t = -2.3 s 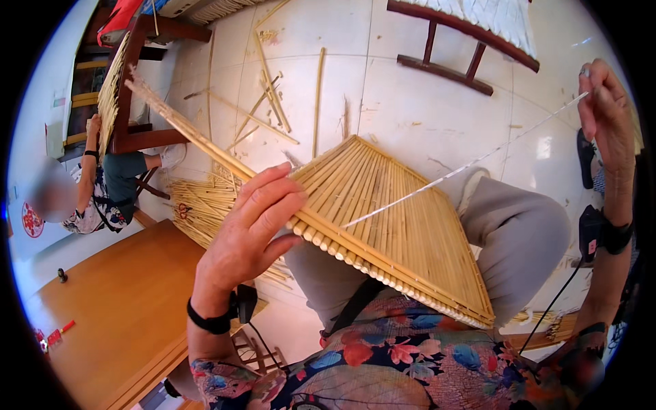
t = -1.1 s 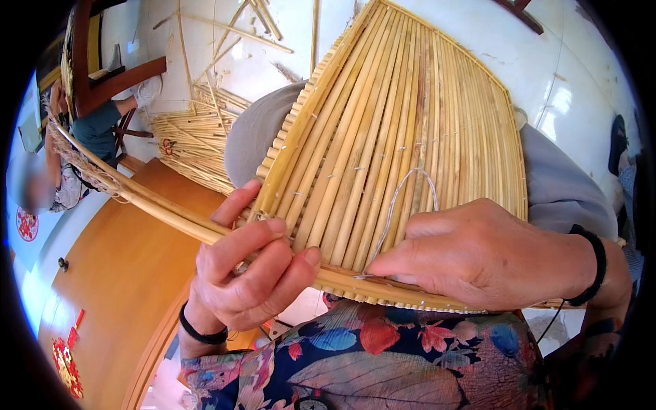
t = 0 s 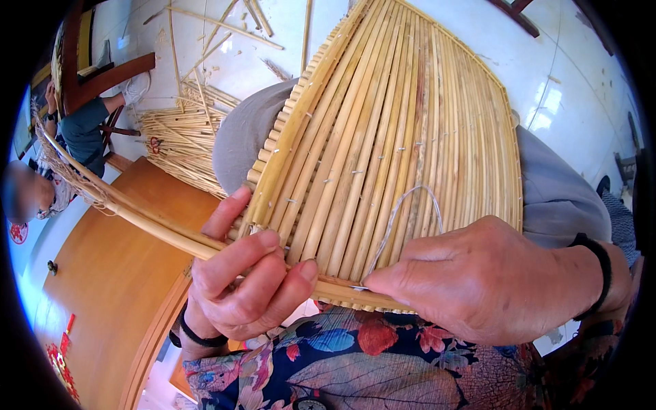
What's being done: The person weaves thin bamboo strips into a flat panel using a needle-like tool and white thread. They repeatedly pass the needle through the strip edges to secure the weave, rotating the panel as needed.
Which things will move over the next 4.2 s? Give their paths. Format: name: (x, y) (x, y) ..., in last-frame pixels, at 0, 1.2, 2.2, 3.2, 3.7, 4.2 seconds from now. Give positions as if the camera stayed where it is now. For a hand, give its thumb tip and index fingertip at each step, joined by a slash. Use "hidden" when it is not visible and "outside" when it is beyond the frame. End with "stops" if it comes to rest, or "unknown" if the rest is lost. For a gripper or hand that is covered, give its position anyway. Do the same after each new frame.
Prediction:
flat bamboo strip panel: (395, 159) (400, 212) (388, 203) (385, 198) (394, 195) (423, 191)
metal needle with white thread: (365, 288) (425, 170) (429, 143) (418, 144) (423, 136) (450, 132)
left hand: (300, 267)/(310, 270) (326, 183)/(330, 160) (309, 134)/(323, 102) (320, 135)/(334, 100) (332, 128)/(352, 92) (353, 114)/(374, 82)
right hand: (412, 310)/(378, 281) (465, 188)/(438, 169) (503, 157)/(443, 142) (471, 162)/(419, 140) (472, 160)/(425, 139) (480, 154)/(447, 128)

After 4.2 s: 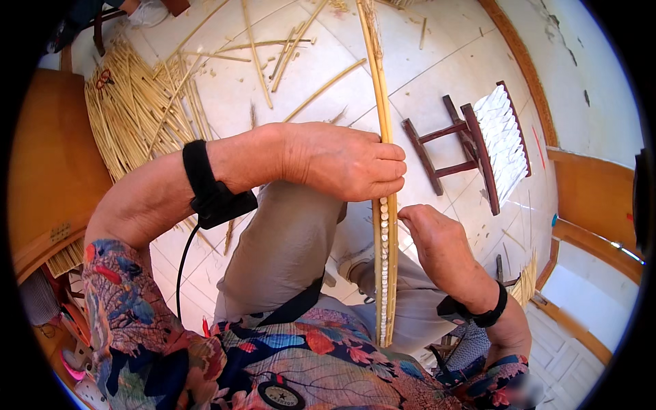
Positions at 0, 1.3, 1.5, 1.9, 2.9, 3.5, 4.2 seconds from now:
flat bamboo strip panel: (385, 238) (525, 362) (508, 378) (512, 382) (511, 319) (522, 294) (547, 297)
metal needle with white thread: (399, 216) (549, 342) (542, 358) (544, 386) (545, 353) (564, 376) (469, 334)
left hand: (365, 186)/(387, 178) (544, 329)/(579, 311) (534, 353)/(576, 335) (520, 355)/(545, 304) (534, 303)/(519, 248) (526, 281)/(514, 227) (477, 291)/(514, 295)
right hand: (408, 231)/(401, 213) (553, 343)/(577, 336) (549, 360)/(573, 346) (556, 380)/(578, 376) (523, 351)/(533, 362) (568, 377)/(557, 376) (469, 340)/(465, 332)

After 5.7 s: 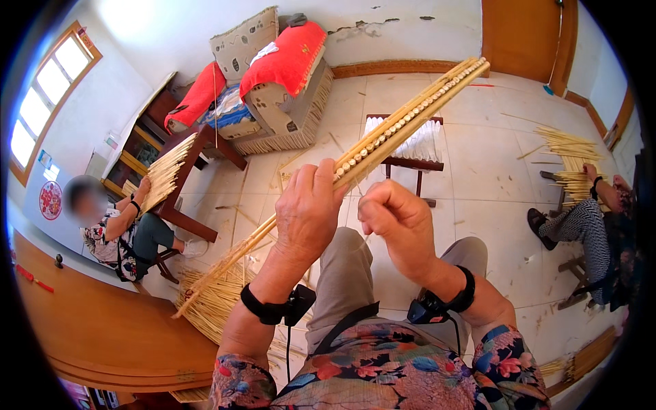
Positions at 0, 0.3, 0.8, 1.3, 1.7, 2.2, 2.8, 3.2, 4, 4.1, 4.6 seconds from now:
flat bamboo strip panel: (398, 128) (398, 135) (398, 149) (404, 160) (390, 225) (372, 224) (374, 227) (375, 225) (385, 231) stops
metal needle with white thread: (362, 200) (353, 224) (395, 175) (430, 180) (390, 218) (438, 200) (482, 171) (451, 168) (350, 234) stops
left hand: (341, 188)/(331, 162) (343, 194)/(332, 169) (323, 189)/(317, 159) (328, 189)/(319, 167) (326, 220)/(321, 220) (307, 224)/(306, 226) (314, 231)/(314, 227) (316, 232)/(316, 228) (330, 238)/(328, 234) (332, 238)/(330, 233) (333, 244)/(330, 232)
right hand: (363, 206)/(363, 214) (353, 229)/(356, 235) (406, 163)/(394, 172) (433, 168)/(425, 182) (401, 189)/(399, 202) (443, 202)/(443, 202) (490, 164)/(483, 163) (458, 161)/(447, 157) (355, 244)/(351, 236) stops

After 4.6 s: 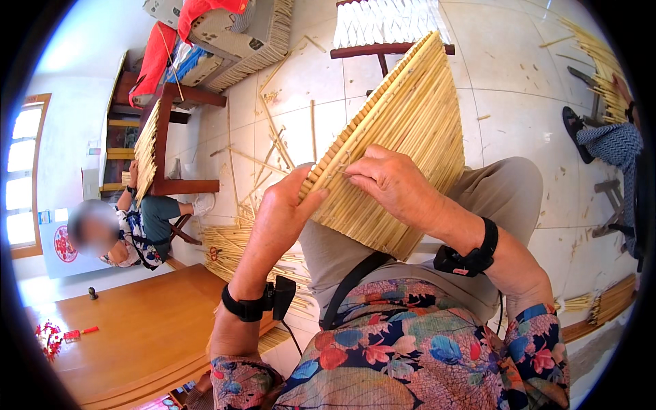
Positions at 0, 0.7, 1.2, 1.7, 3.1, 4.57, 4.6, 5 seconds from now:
flat bamboo strip panel: (395, 154) (395, 151) (397, 151) (402, 153) (401, 160) (410, 172) (410, 172) (414, 179)
metal needle with white thread: (344, 174) (347, 176) (348, 175) (351, 182) (359, 186) (375, 216) (376, 218) (384, 228)
left hand: (323, 193)/(318, 175) (326, 194)/(317, 176) (327, 196)/(320, 179) (332, 204)/(322, 186) (334, 207)/(324, 188) (348, 232)/(340, 207) (352, 235)/(342, 209) (359, 244)/(348, 219)
right hand: (353, 181)/(351, 175) (357, 184)/(353, 177) (356, 183)/(356, 178) (366, 188)/(366, 187) (380, 197)/(373, 186) (410, 234)/(403, 225) (410, 237)/(404, 227) (415, 245)/(403, 232)

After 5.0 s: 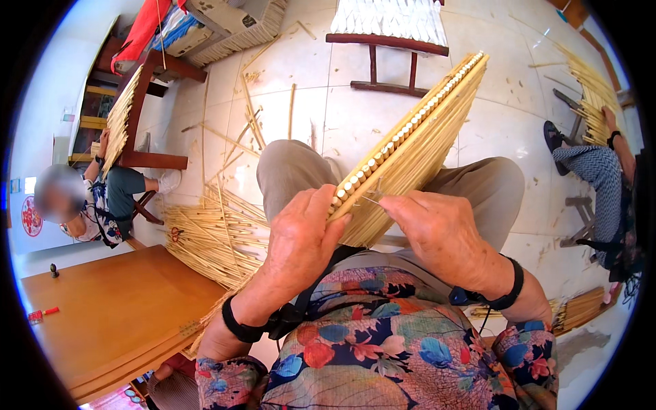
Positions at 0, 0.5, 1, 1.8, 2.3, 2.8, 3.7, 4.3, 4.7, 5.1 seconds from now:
flat bamboo strip panel: (405, 156) (435, 182) (418, 168) (403, 148) (401, 148) (398, 148) (401, 151) stops
metal needle with white thread: (372, 201) (407, 230) (398, 216) (366, 181) (364, 178) (369, 178) (371, 187) stops
left hand: (343, 218)/(334, 191) (363, 237)/(356, 205) (347, 215)/(337, 185) (326, 201)/(314, 172) (325, 202)/(314, 173) (322, 204)/(312, 175) (326, 210)/(316, 179) (329, 211)/(319, 180) stops
right hand: (403, 222)/(392, 206) (429, 252)/(422, 239) (413, 232)/(411, 220) (385, 200)/(381, 187) (384, 196)/(379, 183) (391, 197)/(385, 184) (399, 205)/(391, 190) (391, 208)/(384, 193) stops

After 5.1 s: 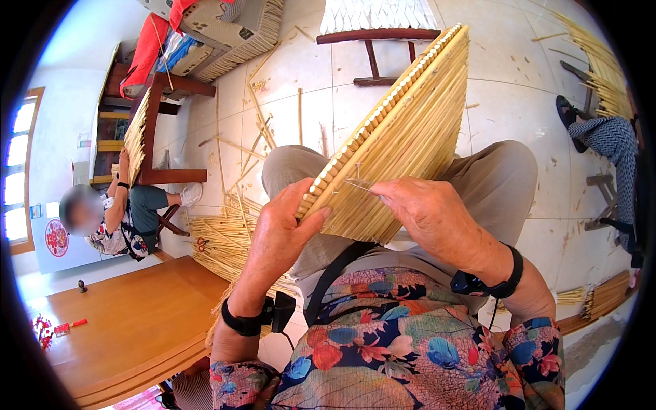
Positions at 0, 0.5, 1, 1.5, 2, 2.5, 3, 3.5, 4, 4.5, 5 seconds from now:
flat bamboo strip panel: (396, 146) (397, 146) (401, 149) (407, 148) (396, 145) (390, 143) (387, 143) (387, 145) (389, 147) (394, 148) (426, 189)
metal needle with white thread: (360, 186) (361, 186) (364, 190) (361, 204) (355, 187) (351, 180) (350, 184) (350, 185) (352, 187) (360, 192) (406, 243)
left hand: (326, 211)/(316, 181) (327, 211)/(317, 182) (330, 213)/(318, 182) (338, 215)/(327, 189) (325, 208)/(310, 180) (319, 200)/(306, 176) (321, 200)/(310, 178) (321, 203)/(310, 182) (323, 207)/(315, 184) (331, 215)/(322, 189) (363, 266)/(352, 225)
right hand: (388, 203)/(378, 188) (388, 205)/(379, 188) (392, 206)/(382, 190) (380, 207)/(379, 200) (374, 204)/(374, 195) (374, 195)/(370, 185) (376, 198)/(368, 185) (378, 203)/(372, 190) (380, 203)/(374, 193) (389, 209)/(382, 200) (426, 261)/(412, 243)

